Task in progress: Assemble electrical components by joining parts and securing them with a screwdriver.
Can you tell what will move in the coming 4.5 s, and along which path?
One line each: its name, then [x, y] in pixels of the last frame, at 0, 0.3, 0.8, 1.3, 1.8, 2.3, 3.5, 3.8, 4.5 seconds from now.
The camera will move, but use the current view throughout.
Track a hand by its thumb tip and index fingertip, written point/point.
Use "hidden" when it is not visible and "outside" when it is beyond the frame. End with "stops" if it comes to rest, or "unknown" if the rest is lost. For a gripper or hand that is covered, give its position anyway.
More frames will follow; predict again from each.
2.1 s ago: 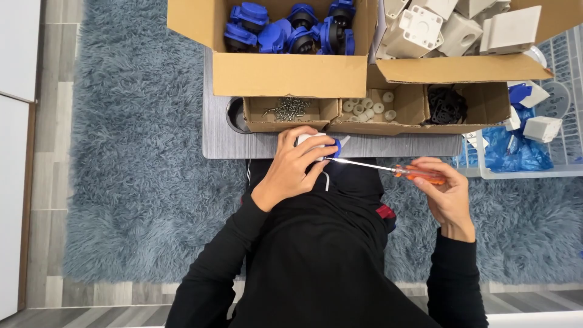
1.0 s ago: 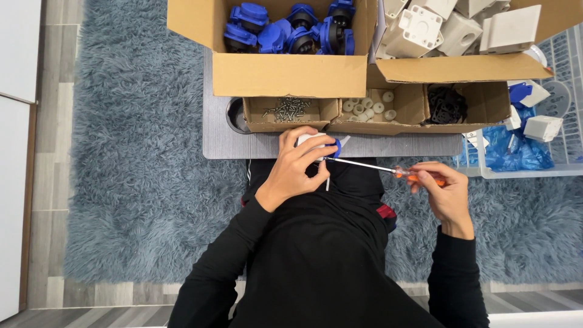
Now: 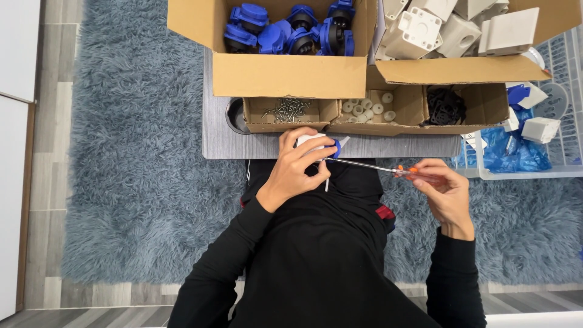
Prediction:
orange-handled screwdriver: [398, 172] [398, 174] [398, 173] [401, 172] [409, 173] [416, 169] [408, 172] [405, 171] [401, 170]
left hand: [323, 161]/[336, 151] [323, 161]/[336, 151] [323, 161]/[336, 150] [325, 160]/[335, 151] [332, 155]/[332, 153] [304, 122]/[285, 126] [318, 163]/[316, 155] [317, 159]/[316, 158] [325, 163]/[329, 150]
right hand: [412, 181]/[417, 170] [421, 171]/[413, 170] [421, 170]/[410, 166] [418, 178]/[420, 171] [430, 182]/[429, 173] [437, 185]/[438, 172] [441, 175]/[438, 170] [436, 176]/[434, 169] [435, 173]/[432, 165]

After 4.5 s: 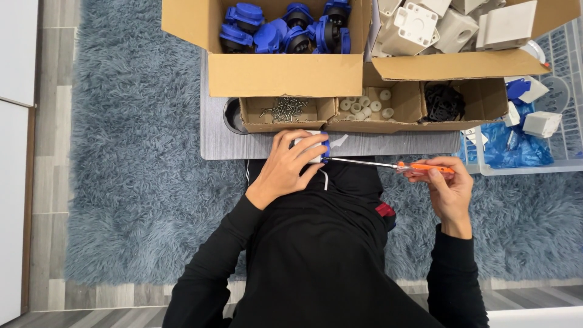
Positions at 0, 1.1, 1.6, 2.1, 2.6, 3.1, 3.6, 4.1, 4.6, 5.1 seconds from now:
right hand: [435, 170]/[432, 162] [422, 166]/[410, 164] [408, 177]/[416, 167] [411, 171]/[411, 166] [417, 168]/[412, 164] [420, 164]/[409, 164] [412, 173]/[412, 161] [413, 172]/[414, 165] [413, 177]/[418, 171] [420, 177]/[424, 173]

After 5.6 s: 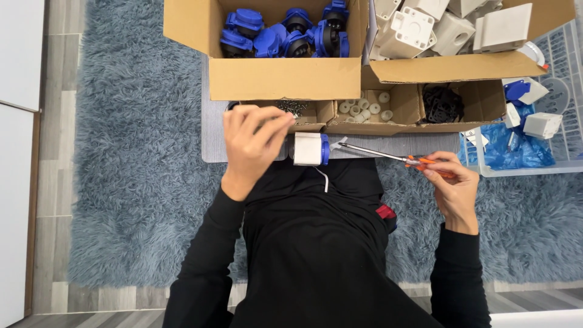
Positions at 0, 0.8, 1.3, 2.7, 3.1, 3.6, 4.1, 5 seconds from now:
orange-handled screwdriver: [408, 160] [399, 153] [397, 146] [398, 136] [398, 136] [398, 136] [398, 136] [393, 151]
blue socket with black core: [325, 149] [325, 150] [322, 153] [330, 168] [332, 166] [284, 145] [274, 144] [278, 156]
left hand: [290, 116]/[292, 119] [320, 174]/[332, 142] [334, 171]/[327, 144] [336, 194]/[330, 155] [337, 188]/[330, 154] [292, 163]/[272, 134] [250, 152]/[269, 129] [251, 142]/[281, 139]
right hand: [423, 170]/[429, 166] [414, 164]/[424, 147] [411, 153]/[416, 145] [347, 157]/[341, 146] [343, 153]/[339, 148] [449, 128]/[448, 123] [454, 116]/[454, 109] [394, 152]/[376, 144]

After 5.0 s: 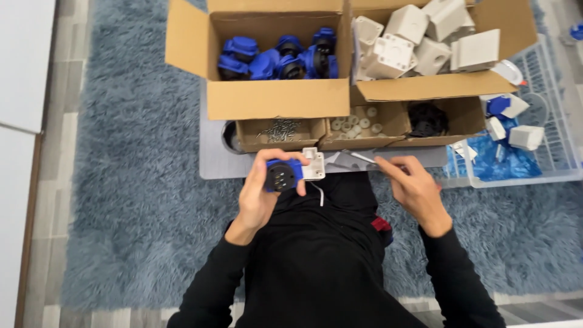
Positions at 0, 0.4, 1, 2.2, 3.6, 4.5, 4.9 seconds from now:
orange-handled screwdriver: [394, 168] [369, 189] [386, 182] [367, 185] [369, 185] [374, 184] [350, 194]
blue socket with black core: [283, 175] [300, 177] [300, 176] [290, 169] [278, 168] [296, 168] [292, 173]
left hand: [257, 162]/[286, 159] [277, 159]/[307, 163] [296, 161]/[311, 163] [282, 150]/[303, 155] [263, 151]/[288, 154] [285, 147]/[306, 154] [283, 155]/[301, 157]
right hand: [394, 169]/[377, 162] [364, 185]/[348, 181] [367, 180]/[345, 177] [351, 182]/[333, 178] [355, 180]/[338, 177] [355, 180]/[329, 179] [333, 191]/[319, 184]

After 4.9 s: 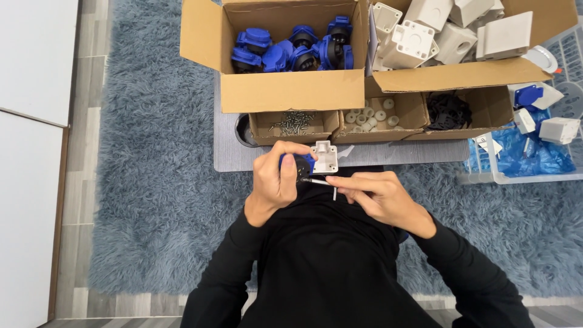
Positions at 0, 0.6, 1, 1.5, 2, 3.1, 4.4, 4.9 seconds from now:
orange-handled screwdriver: [360, 190] [371, 179] [365, 179] [352, 185] [376, 184] [361, 201] [386, 197] [396, 206]
blue socket with black core: [300, 168] [293, 165] [316, 168] [327, 173] [330, 179] [332, 185] [339, 177] [340, 177]
left hand: [289, 150]/[308, 152] [312, 181]/[299, 145] [319, 169]/[317, 151] [304, 157]/[334, 149] [309, 160]/[330, 161] [319, 180]/[332, 154] [344, 196]/[338, 158] [340, 192]/[338, 155]
right hand: [342, 186]/[327, 179] [355, 172]/[347, 167] [339, 185]/[345, 159] [320, 184]/[330, 151] [349, 197]/[347, 165] [323, 198]/[340, 167] [358, 186]/[355, 157] [349, 185]/[354, 179]

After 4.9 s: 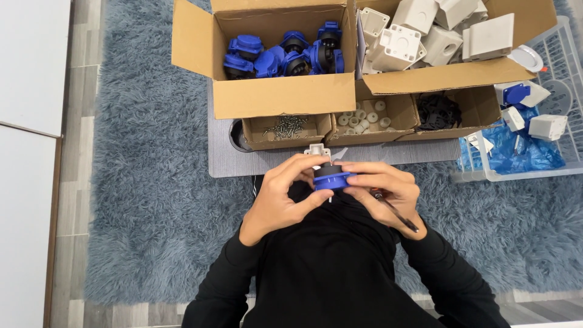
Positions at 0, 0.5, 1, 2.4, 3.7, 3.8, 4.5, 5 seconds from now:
orange-handled screwdriver: [387, 204] [383, 192] [381, 197] [355, 205] [372, 209] [371, 209] [391, 203] [378, 205]
left hand: [332, 192]/[329, 156] [330, 189]/[334, 169] [330, 184]/[322, 151] [314, 174]/[335, 147] [312, 177]/[330, 169] [313, 177]/[332, 164] [341, 200]/[329, 158] [333, 196]/[326, 156]
right hand: [341, 185]/[345, 179] [352, 174]/[345, 154] [348, 182]/[351, 158] [322, 191]/[333, 161] [332, 212]/[348, 150] [330, 208]/[349, 153] [362, 185]/[350, 154] [348, 182]/[344, 167]

